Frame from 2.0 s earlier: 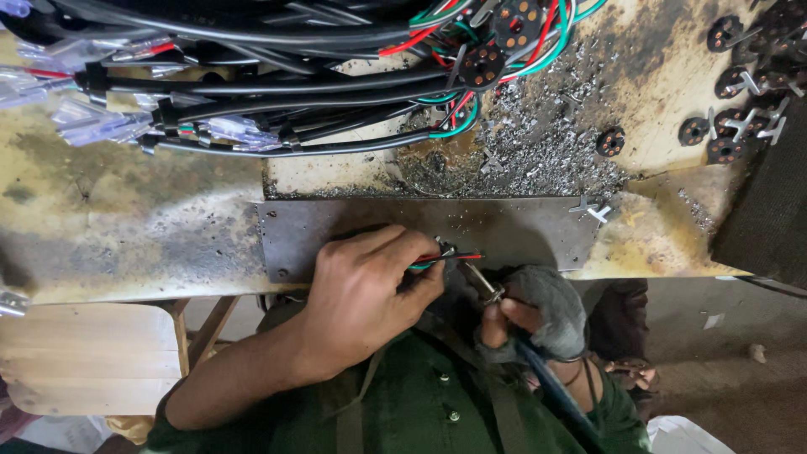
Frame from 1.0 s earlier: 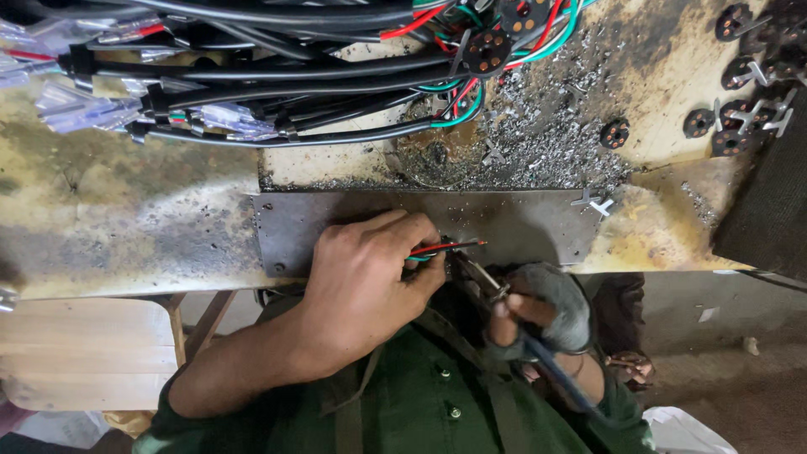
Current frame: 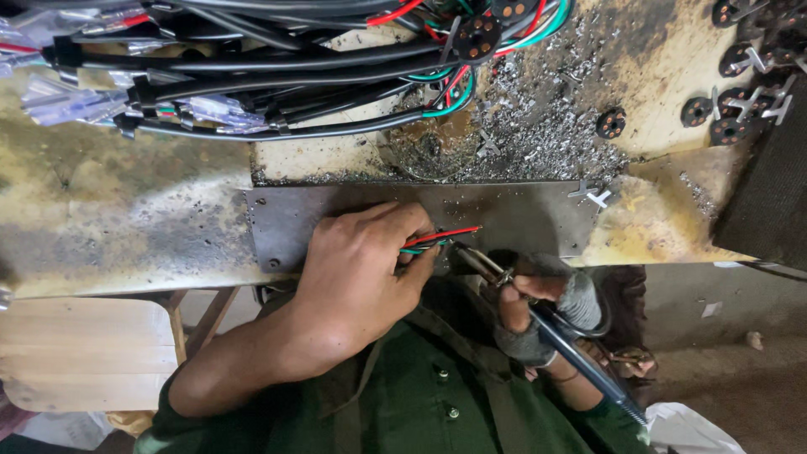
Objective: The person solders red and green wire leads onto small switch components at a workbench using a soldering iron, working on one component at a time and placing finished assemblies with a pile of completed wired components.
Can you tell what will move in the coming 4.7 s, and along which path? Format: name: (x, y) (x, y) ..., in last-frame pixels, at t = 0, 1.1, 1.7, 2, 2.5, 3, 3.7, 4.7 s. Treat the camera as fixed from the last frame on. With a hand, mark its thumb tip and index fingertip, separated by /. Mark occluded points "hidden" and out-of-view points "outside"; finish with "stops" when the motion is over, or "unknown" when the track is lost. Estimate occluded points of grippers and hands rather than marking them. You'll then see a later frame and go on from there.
blue-handled soldering iron: (545, 322) (495, 315) (486, 311) (528, 289) (546, 298) (522, 261) (517, 266) (509, 275)
black cable with red and green leads: (416, 245) (416, 236) (417, 239) (414, 238) (417, 237) (423, 235) (436, 235) (407, 217)
left hand: (431, 252)/(419, 243) (434, 246)/(418, 238) (436, 246)/(420, 240) (433, 246)/(415, 239) (437, 245)/(418, 239) (435, 248)/(429, 229) (427, 231)/(422, 222) (412, 210)/(398, 224)
right hand: (527, 285)/(530, 288) (460, 285)/(482, 271) (461, 302)/(464, 283) (475, 258)/(512, 249) (517, 273)/(523, 241) (457, 232)/(487, 222) (452, 239)/(475, 226) (436, 272)/(472, 247)

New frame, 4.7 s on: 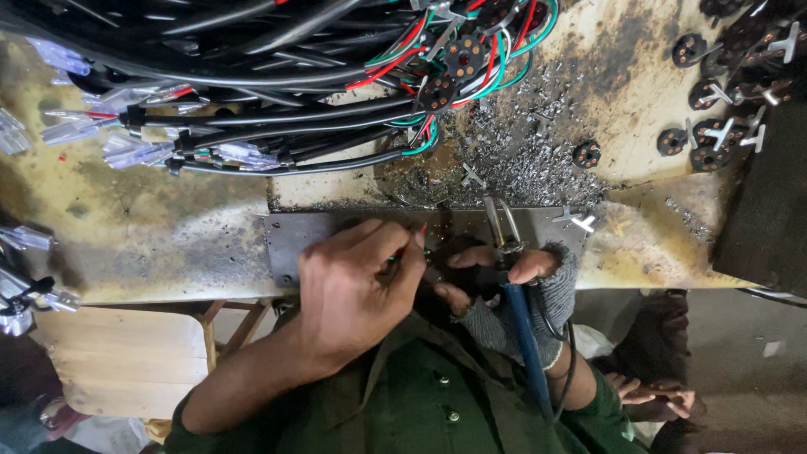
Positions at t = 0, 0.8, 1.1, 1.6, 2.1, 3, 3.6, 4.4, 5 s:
blue-handled soldering iron: (516, 300) (485, 302) (488, 303) (488, 307) (500, 363) (548, 347) (514, 372) (525, 367) (541, 349)
black cable with red and green leads: (410, 242) (425, 270) (414, 279) (422, 278) hidden hidden hidden (437, 258) (437, 257)
round black switch with metal lever: hidden (420, 255) (419, 259) (426, 258) (433, 257) (441, 256) stops
left hand: (415, 236)/(402, 248) (431, 284)/(426, 282) (425, 292)/(411, 289) (418, 282)/(407, 271) (431, 277)/(418, 278) (436, 274)/(423, 276) (435, 274)/(425, 275) (433, 267)/(422, 270) (432, 263)/(420, 267)
right hand: (445, 295)/(479, 272) (454, 290)/(480, 274) (451, 298)/(476, 277) (454, 304)/(478, 278) (476, 323)/(486, 327) (504, 316)/(509, 323) (502, 324)/(502, 329) (494, 321)/(507, 313) (517, 320)/(525, 312)

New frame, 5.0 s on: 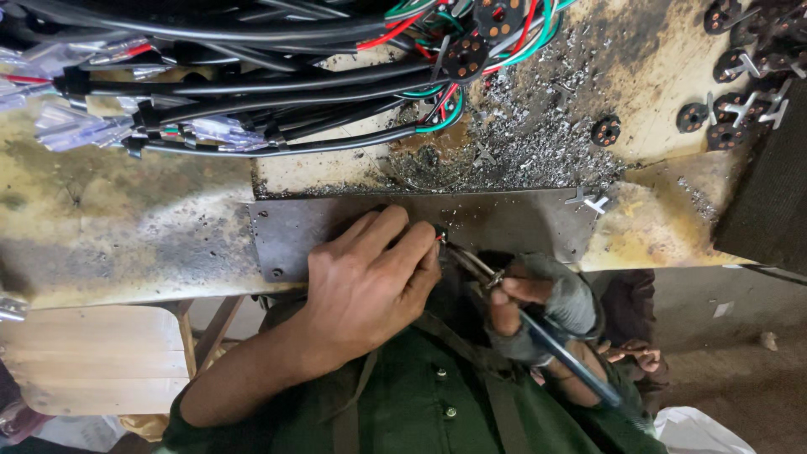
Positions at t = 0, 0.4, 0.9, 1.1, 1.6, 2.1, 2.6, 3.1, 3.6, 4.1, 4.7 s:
blue-handled soldering iron: (532, 325) (547, 317) (542, 324) (546, 283) (704, 161) (570, 251) (576, 258) (548, 265) (512, 277) (506, 272) (505, 271)
black cable with red and green leads: (436, 240) (438, 237) (437, 238) (436, 236) hidden hidden hidden hidden hidden (409, 245) hidden
round black switch with metal lever: (721, 15) (721, 15) (721, 15) (721, 15) (618, 125) (539, 208) (513, 220) (488, 230) (465, 240) (460, 239) (449, 225)
left hand: (431, 246)/(419, 252) (432, 248)/(421, 251) (429, 247)/(419, 253) (429, 247)/(420, 248) (432, 246)/(423, 248) (431, 240)/(422, 239) (430, 239)/(421, 242) (424, 246)/(410, 252) (424, 244)/(415, 248) (420, 248)/(392, 235) (123, 172)/(59, 131)
right hand: (509, 297)/(516, 290) (519, 286)/(526, 280) (500, 291)/(517, 273) (517, 290)/(526, 258) (678, 85)/(712, 82) (551, 219)/(565, 211) (563, 206)/(560, 206) (490, 239)/(499, 223) (456, 246)/(507, 241) (453, 238)/(501, 234) (449, 231)/(507, 231)

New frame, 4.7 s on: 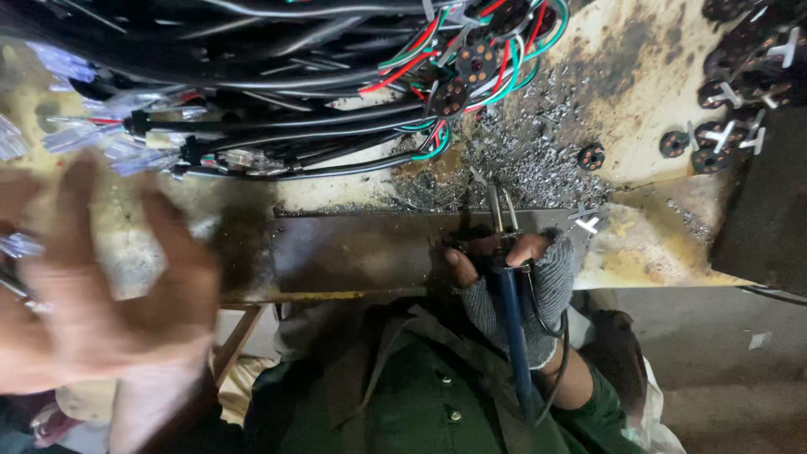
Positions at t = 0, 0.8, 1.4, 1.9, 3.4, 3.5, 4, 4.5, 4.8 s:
blue-handled soldering iron: (508, 290) (529, 293) (536, 292) (535, 284) (535, 296) (532, 293) (502, 305) (536, 336) (510, 356)
round black switch with metal lever: (451, 245) (449, 248) (449, 248) (449, 248) (449, 248) (449, 248) (444, 257) stops
black cable with red and green leads: hidden hidden (426, 292) (445, 271) (426, 276) (424, 271) (380, 205) (416, 274) (421, 270)
left hand: (165, 195)/(118, 161) (127, 358)/(72, 331) (413, 311)/(403, 309) (441, 277)/(436, 276) (444, 278)/(442, 264) (448, 274)/(438, 261) (396, 190)/(380, 197) (433, 275)/(424, 265) (437, 271)/(427, 263)
right hand: (455, 252)/(509, 252) (490, 278)/(523, 258) (465, 276)/(524, 255) (459, 275)/(504, 254) (473, 268)/(491, 261) (465, 267)/(477, 262) (457, 276)/(478, 260) (493, 293)/(518, 283) (489, 312)/(502, 310)

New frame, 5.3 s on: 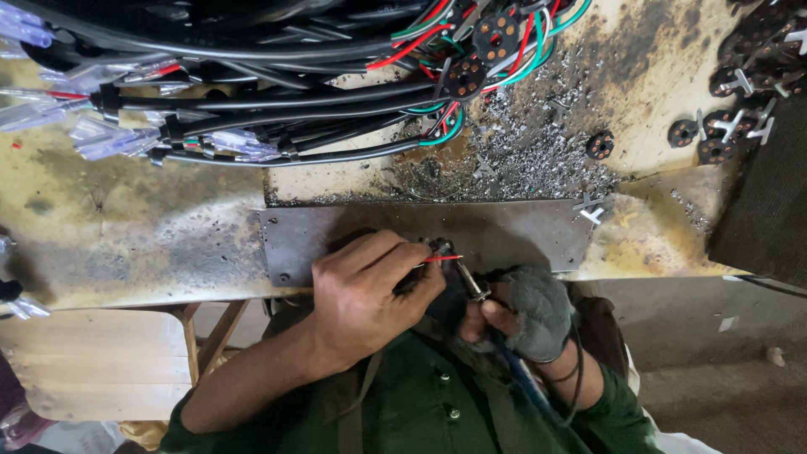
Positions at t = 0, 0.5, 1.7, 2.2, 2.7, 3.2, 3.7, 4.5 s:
blue-handled soldering iron: (504, 347) (509, 354) (533, 335) (533, 302) (501, 301) (510, 285) (515, 278) (472, 287)
round black switch with metal lever: (440, 248) (440, 248) (442, 249) (440, 244) (433, 236) (431, 246) (413, 217) (415, 234)
black cable with red and green leads: (424, 262) (424, 263) (425, 264) (423, 258) (434, 252) (432, 256) (392, 217) (411, 236)
left hand: (435, 262)/(423, 252) (438, 262)/(422, 259) (439, 261)/(420, 264) (435, 258)/(412, 258) (432, 257)/(429, 238) (428, 264)/(420, 254) (398, 205)/(388, 219) (410, 246)/(403, 245)
right hand: (485, 302)/(490, 303) (508, 303)/(508, 297) (521, 297)/(510, 288) (481, 255)/(471, 240) (496, 265)/(464, 245) (436, 254)/(465, 241) (443, 246)/(492, 242) (428, 278)/(469, 260)

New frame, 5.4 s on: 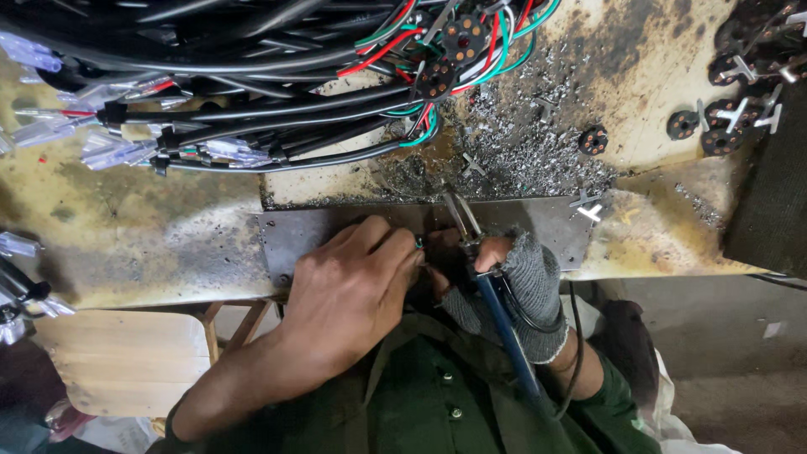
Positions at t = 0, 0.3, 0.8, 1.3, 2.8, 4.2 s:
blue-handled soldering iron: (489, 296) (517, 315) (521, 344) (544, 335) (540, 339) (563, 263)
round black switch with metal lever: (420, 242) (428, 248) (439, 244) (441, 244) (437, 243) (436, 233)
left hand: (419, 260)/(403, 260) (427, 258)/(412, 256) (435, 260)/(423, 256) (435, 257)/(419, 258) (429, 258)/(415, 257) (431, 243)/(414, 245)
right hand: (443, 288)/(472, 255) (483, 289)/(489, 274) (496, 302)/(501, 303) (520, 281)/(536, 281) (511, 299)/(530, 288) (524, 230)/(564, 227)

